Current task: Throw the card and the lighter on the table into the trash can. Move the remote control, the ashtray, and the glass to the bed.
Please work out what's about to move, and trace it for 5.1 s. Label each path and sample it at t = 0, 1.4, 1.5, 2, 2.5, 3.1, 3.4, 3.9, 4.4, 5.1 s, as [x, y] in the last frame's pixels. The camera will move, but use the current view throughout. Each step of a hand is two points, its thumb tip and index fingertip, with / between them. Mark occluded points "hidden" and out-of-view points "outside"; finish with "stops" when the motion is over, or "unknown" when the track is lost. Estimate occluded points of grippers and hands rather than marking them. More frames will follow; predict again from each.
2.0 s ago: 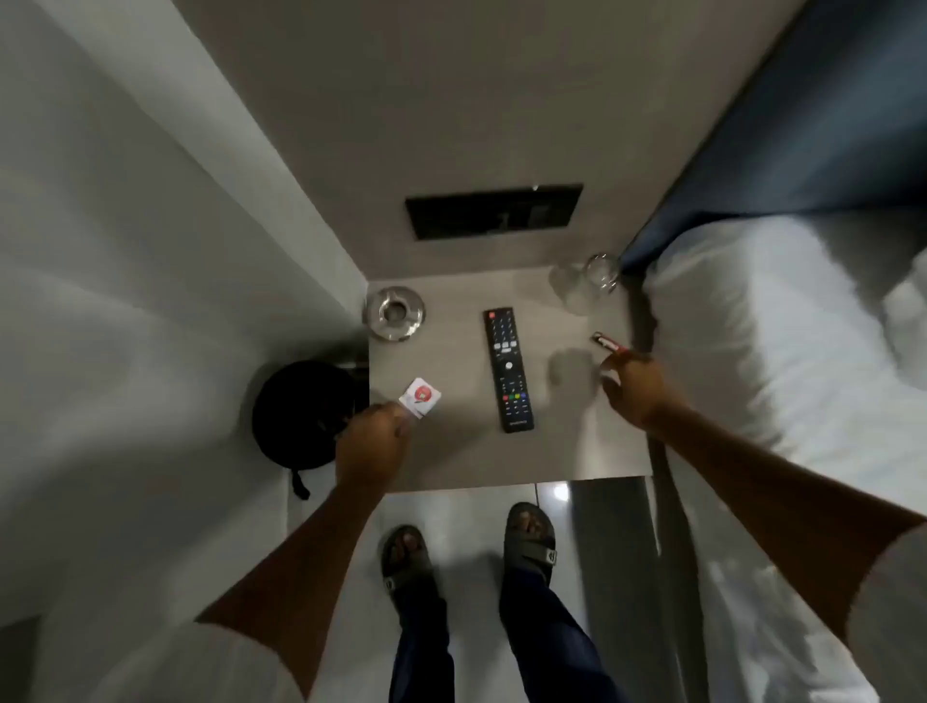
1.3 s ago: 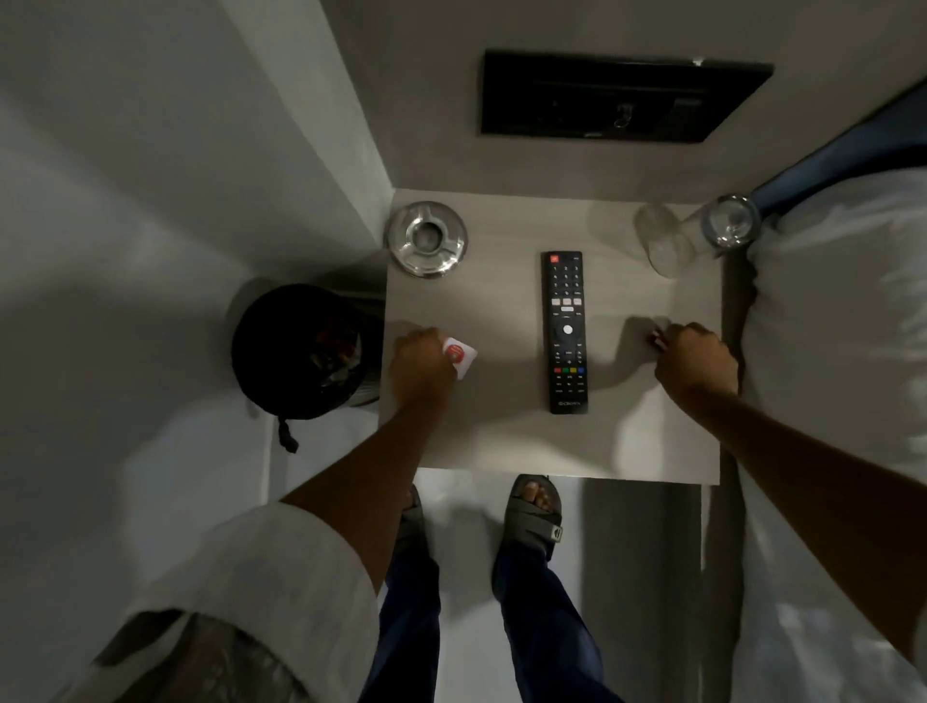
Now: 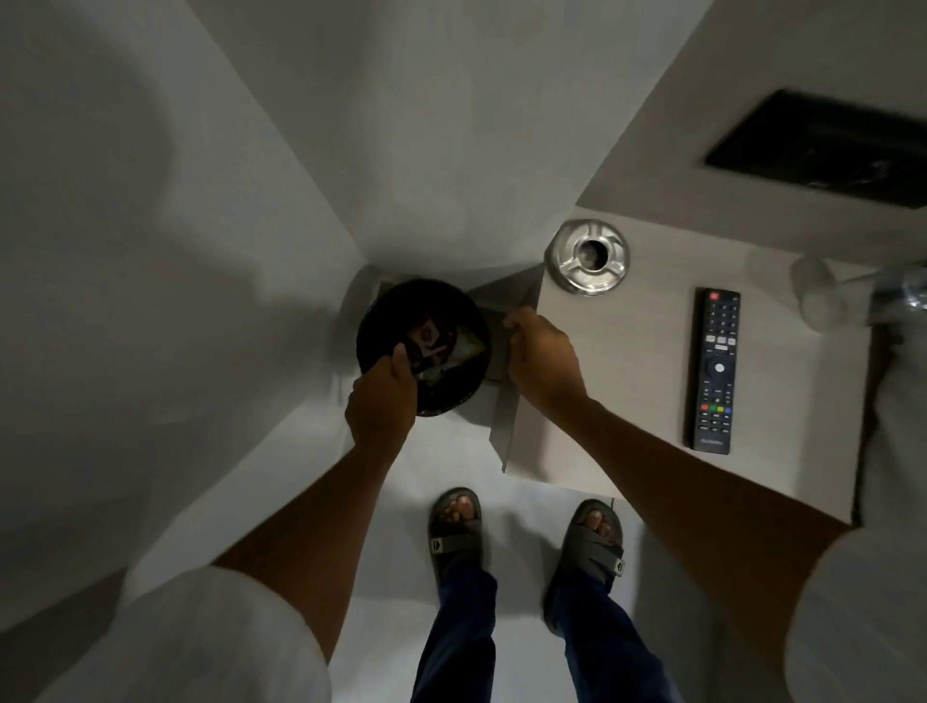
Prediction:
black remote control: [717, 371] [742, 401] [781, 420] outside outside outside outside outside stops
round metal ashtray: [588, 257] [588, 257] [588, 257] [588, 257] [588, 257] [588, 257] [594, 255] [830, 344] outside outside
clear drinking glass: [862, 297] [862, 297] [862, 297] [862, 297] [862, 297] [887, 293] [843, 296] outside outside outside
left hand: [395, 347]/[397, 374] [700, 394]/[773, 341] [757, 397]/[839, 351] outside outside [724, 342]/[722, 254] [606, 308]/[606, 214] [823, 409]/[880, 311] outside outside
right hand: [522, 339]/[512, 328] [751, 474]/[779, 436] [826, 501]/[849, 463] outside outside outside [865, 313]/[893, 262] outside outside outside

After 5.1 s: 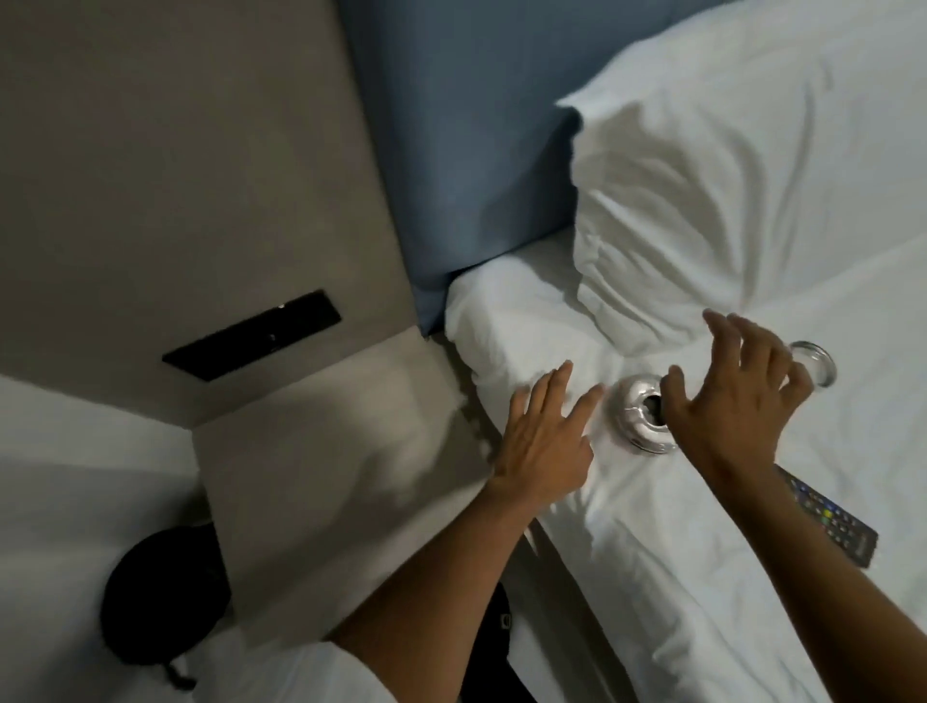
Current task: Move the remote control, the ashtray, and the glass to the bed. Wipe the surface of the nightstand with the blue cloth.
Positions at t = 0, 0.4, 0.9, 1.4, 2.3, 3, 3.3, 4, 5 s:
blue cloth: hidden outside outside outside outside [390, 502] [424, 474] [383, 530] [436, 448]
left hand: [579, 442]/[588, 385] [336, 616]/[327, 552] outside outside outside [294, 599]/[262, 563] [287, 576]/[259, 545] stops
right hand: [669, 374]/[700, 319] [422, 517]/[418, 490] outside outside outside [372, 522]/[378, 474] [383, 488]/[392, 447] [347, 551]/[347, 508] [404, 446]/[415, 414]

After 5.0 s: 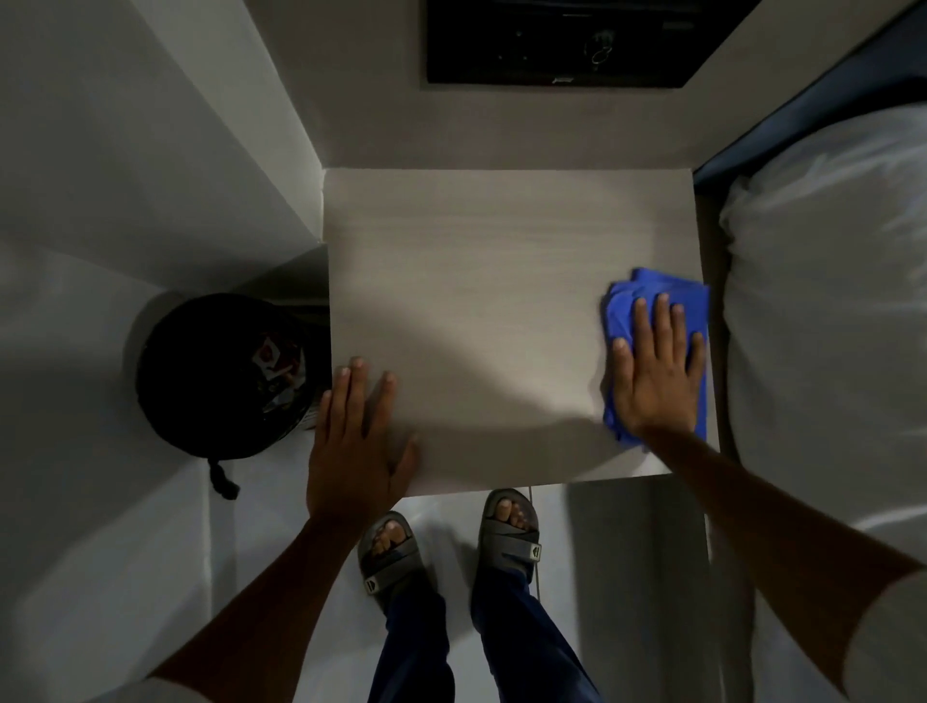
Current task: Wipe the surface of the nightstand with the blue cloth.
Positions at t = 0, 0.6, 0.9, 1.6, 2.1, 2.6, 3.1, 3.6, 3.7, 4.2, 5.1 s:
blue cloth: [656, 357] [546, 242] [415, 233] [403, 381] [448, 429] [649, 437] [662, 313] [469, 238] [409, 243] [564, 275] [482, 439]
left hand: [412, 433]/[382, 373] [411, 433]/[382, 375] [410, 433]/[381, 373] [354, 491]/[324, 439] [382, 495]/[352, 438] [454, 467]/[420, 381] [450, 467]/[414, 382] [452, 465]/[415, 377] [451, 465]/[415, 377] [453, 466]/[417, 377] [480, 533]/[464, 457]
right hand: [623, 335]/[647, 298] [498, 232]/[518, 191] [369, 239]/[369, 191] [362, 402]/[360, 349] [405, 445]/[407, 392] [617, 427]/[638, 383] [622, 298]/[648, 258] [420, 253]/[421, 204] [372, 265]/[365, 216] [530, 284]/[544, 238] [517, 469]/[541, 451]

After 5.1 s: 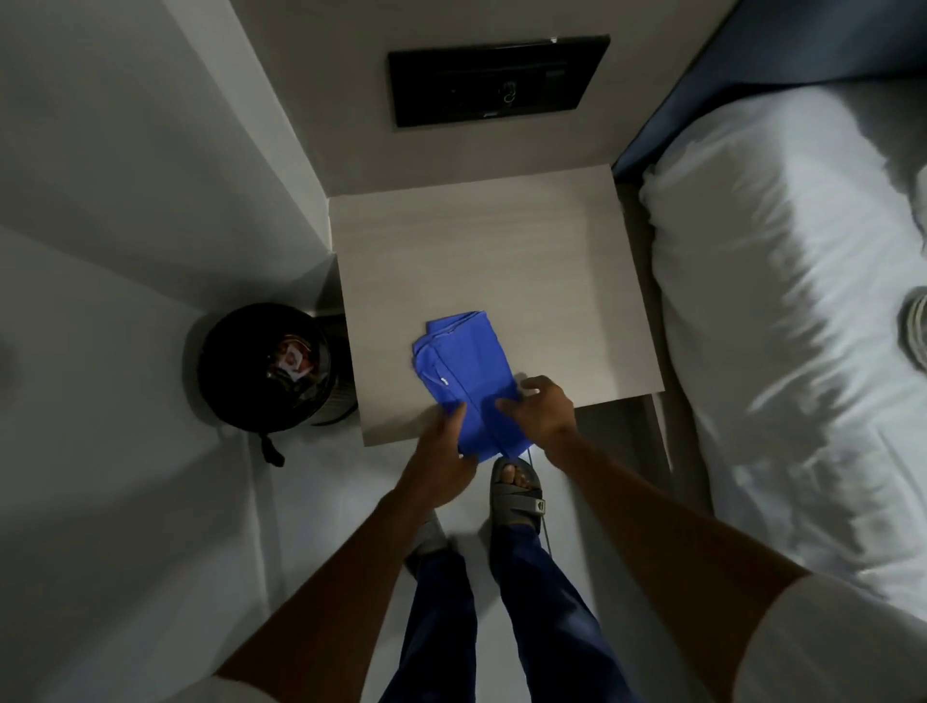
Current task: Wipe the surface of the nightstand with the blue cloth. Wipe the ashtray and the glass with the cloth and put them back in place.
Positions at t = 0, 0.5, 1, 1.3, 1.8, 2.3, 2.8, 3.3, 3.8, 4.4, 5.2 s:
round metal ashtray: [915, 329] [915, 329] [915, 329] [915, 329] [920, 333] [847, 272] [636, 230] [490, 290] [384, 273] [398, 261] [398, 261]
blue cloth: [471, 384] [503, 448] [705, 409] [881, 417] outside outside [767, 355] [587, 355] [555, 364] [678, 343] outside
left hand: [477, 451]/[459, 400] [488, 402]/[484, 398] [784, 265]/[769, 319] [833, 274]/[837, 262] outside [882, 239]/[912, 202] [623, 217]/[636, 174] [459, 292]/[446, 256] [365, 276]/[358, 265] [496, 243]/[507, 211] outside
right hand: [500, 403]/[519, 391] [533, 437]/[535, 413] [819, 360]/[718, 339] outside/[879, 373] outside outside [769, 307]/[751, 283] [606, 296]/[590, 304] [565, 356]/[569, 334] [690, 326]/[669, 312] outside

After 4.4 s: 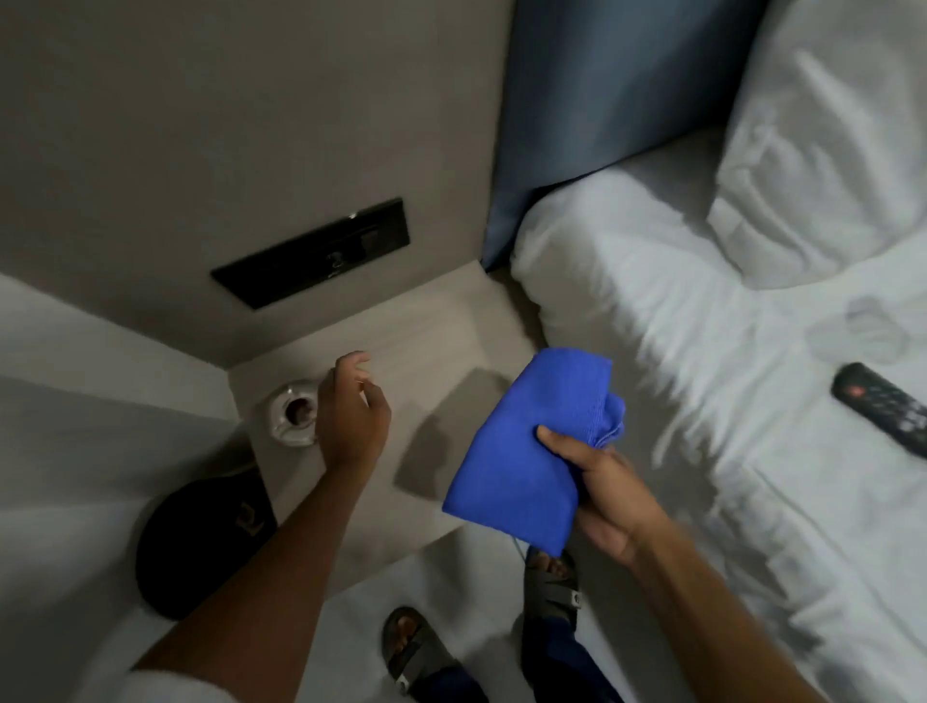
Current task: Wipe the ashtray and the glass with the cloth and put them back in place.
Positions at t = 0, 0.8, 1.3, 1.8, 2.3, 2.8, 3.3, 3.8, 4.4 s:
clear drinking glass: [886, 328] [896, 310] [779, 359] [534, 405] [505, 436] [522, 424] [463, 386] [465, 286] [467, 290]
blue cloth: [536, 448] outside outside [603, 389] [567, 475] [574, 421] [600, 419] [639, 422] [601, 417]
left hand: [364, 389]/[366, 357] outside [921, 314]/[828, 302] [542, 363]/[583, 358] [495, 403]/[491, 385] [533, 426]/[505, 395] [484, 381]/[448, 362] [488, 303]/[452, 282] [352, 446]/[306, 421]
right hand: [535, 435]/[526, 415] outside outside/[926, 336] [594, 454]/[601, 375] [582, 476]/[544, 423] [588, 409]/[551, 442] [660, 374]/[609, 372] [691, 388]/[641, 378] [653, 381]/[605, 374]

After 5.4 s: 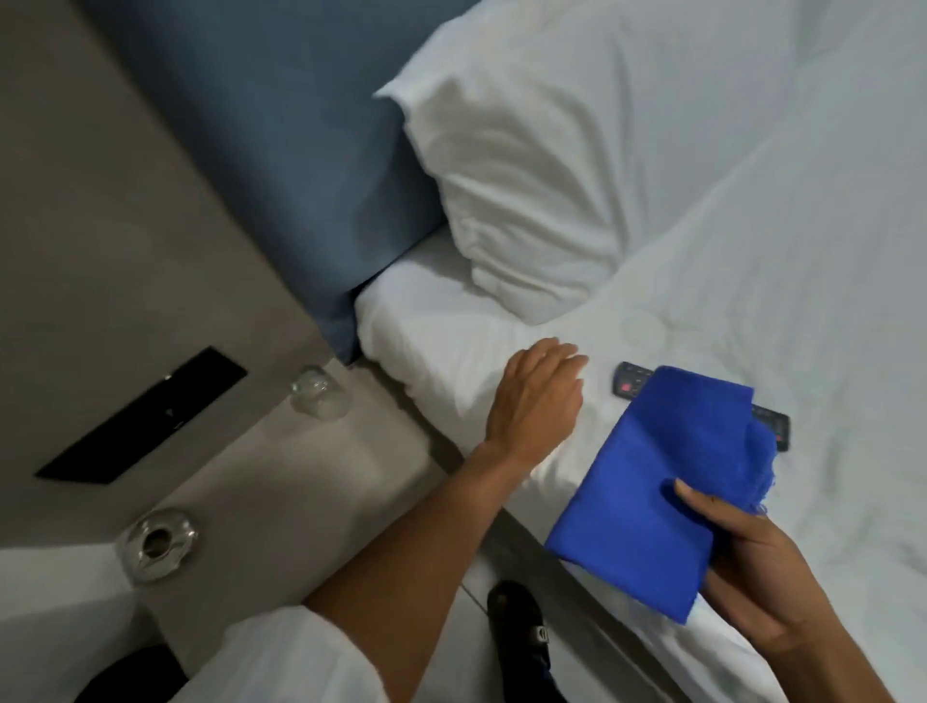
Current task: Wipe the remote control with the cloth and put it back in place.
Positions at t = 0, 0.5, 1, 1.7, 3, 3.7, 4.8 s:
black remote control: [701, 406] [650, 412] [570, 432] [529, 460] [262, 574] [326, 552] [331, 528]
blue cloth: [668, 486] [830, 504] [643, 418] [498, 509] [299, 610] [362, 530] [362, 530]
left hand: [571, 387]/[580, 364] [617, 447]/[604, 403] [526, 487]/[503, 447] [471, 532]/[461, 525] [234, 675]/[237, 676] [267, 624]/[244, 591] [284, 578]/[295, 568]
right hand: [673, 492]/[666, 447] [822, 501]/[820, 461] [610, 430]/[606, 391] [484, 525]/[465, 496] [290, 580]/[298, 554] [346, 542]/[301, 488] [302, 574]/[313, 519]

